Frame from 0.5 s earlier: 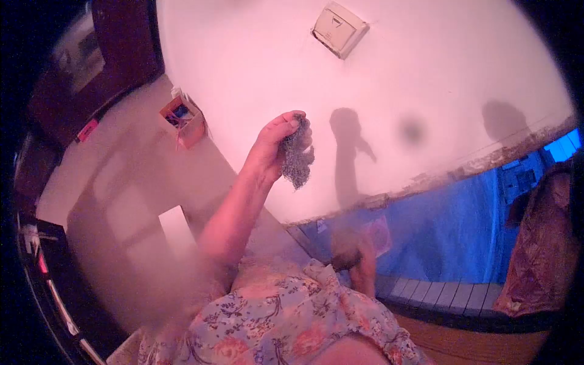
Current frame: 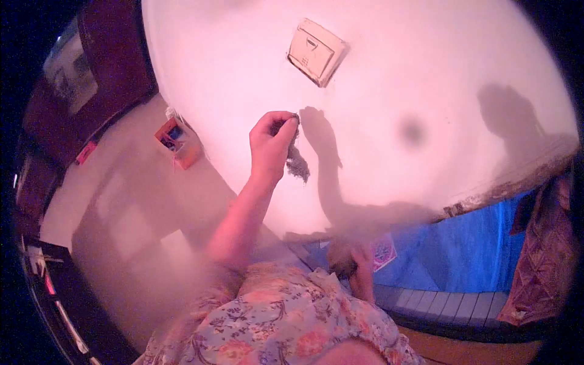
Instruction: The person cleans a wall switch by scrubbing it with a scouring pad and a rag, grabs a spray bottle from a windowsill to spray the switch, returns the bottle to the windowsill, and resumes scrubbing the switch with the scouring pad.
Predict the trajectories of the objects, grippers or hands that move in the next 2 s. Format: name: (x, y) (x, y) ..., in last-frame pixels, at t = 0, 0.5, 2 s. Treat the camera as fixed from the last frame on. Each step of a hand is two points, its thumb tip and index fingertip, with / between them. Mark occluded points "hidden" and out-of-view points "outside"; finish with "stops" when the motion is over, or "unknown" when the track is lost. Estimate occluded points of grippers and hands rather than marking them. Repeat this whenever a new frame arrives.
gray metallic scouring pad: (294, 149) (302, 98) (300, 94)
dark bunched rag: (341, 260) (333, 241) (335, 233)
left hand: (295, 120)/(294, 119) (314, 87)/(311, 85) (310, 79)/(309, 77)
right hand: (352, 253)/(353, 242) (344, 241)/(347, 232) (347, 228)/(343, 221)

